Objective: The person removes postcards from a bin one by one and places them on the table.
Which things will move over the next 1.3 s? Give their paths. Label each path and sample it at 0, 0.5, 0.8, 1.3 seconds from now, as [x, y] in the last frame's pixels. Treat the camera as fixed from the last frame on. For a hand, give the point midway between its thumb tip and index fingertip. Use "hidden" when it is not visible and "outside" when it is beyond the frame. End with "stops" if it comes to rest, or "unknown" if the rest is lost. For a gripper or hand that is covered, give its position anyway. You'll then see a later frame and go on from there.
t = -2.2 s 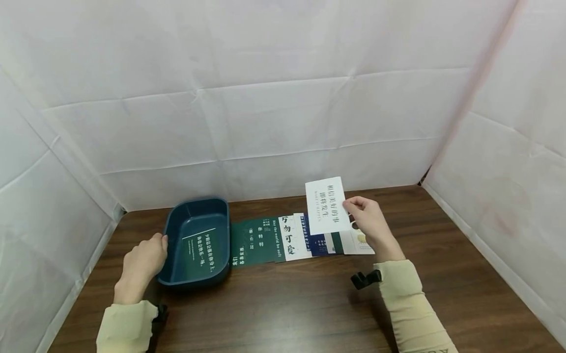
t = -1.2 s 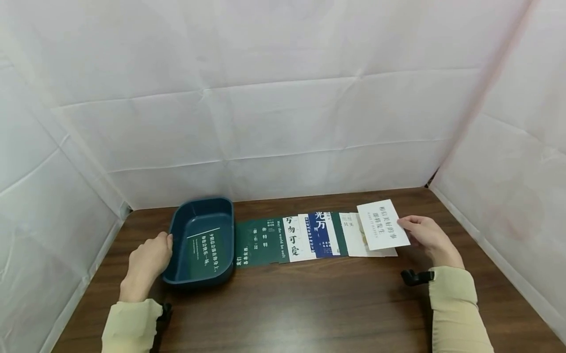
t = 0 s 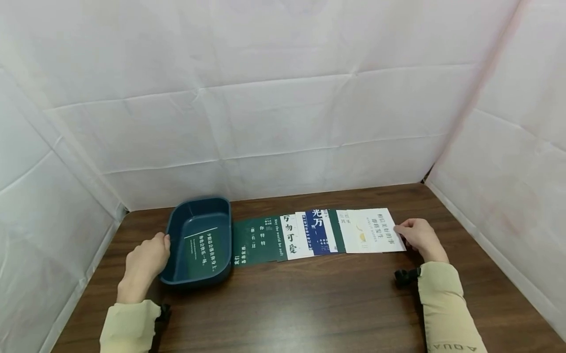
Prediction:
right hand: [395, 227] [394, 221] [376, 212] [315, 216]

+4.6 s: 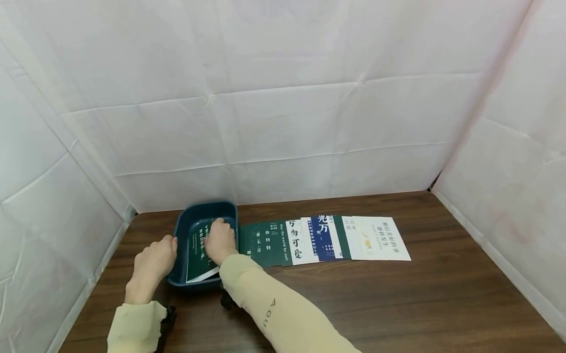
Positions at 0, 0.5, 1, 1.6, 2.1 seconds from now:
dark green postcard with white text: [203, 251] [203, 247] [211, 247] [218, 237] [246, 229]
right hand: [216, 230] [216, 224] [215, 224] [231, 209] [261, 204]

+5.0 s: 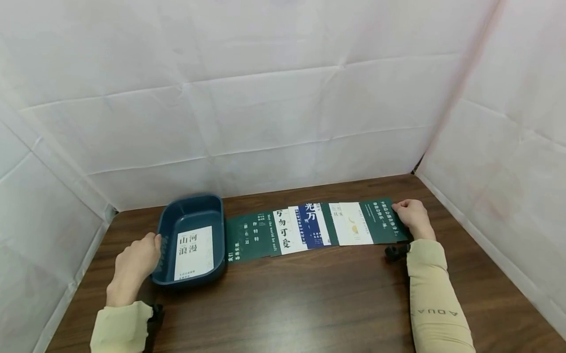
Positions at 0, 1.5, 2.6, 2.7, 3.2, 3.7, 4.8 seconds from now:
white postcard reading 山河浪漫: [195, 253] [195, 253] [193, 254] [193, 254] [186, 252] [184, 251] [180, 247]
right hand: [392, 207] [296, 209] [203, 227] [204, 227] [204, 231] [195, 238] [192, 240]

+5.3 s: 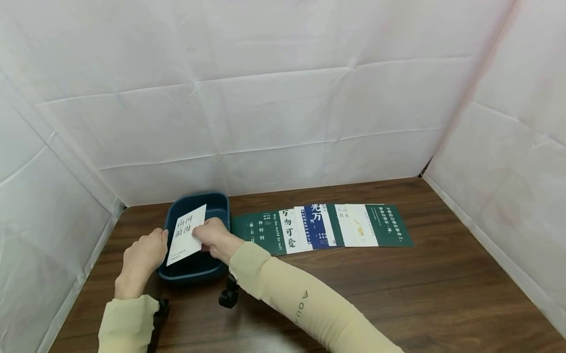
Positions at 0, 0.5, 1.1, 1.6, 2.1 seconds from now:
white postcard reading 山河浪漫: [187, 235] [197, 219] [230, 213] [264, 208] [299, 204]
right hand: [198, 228] [210, 213] [242, 209] [276, 207] [307, 203]

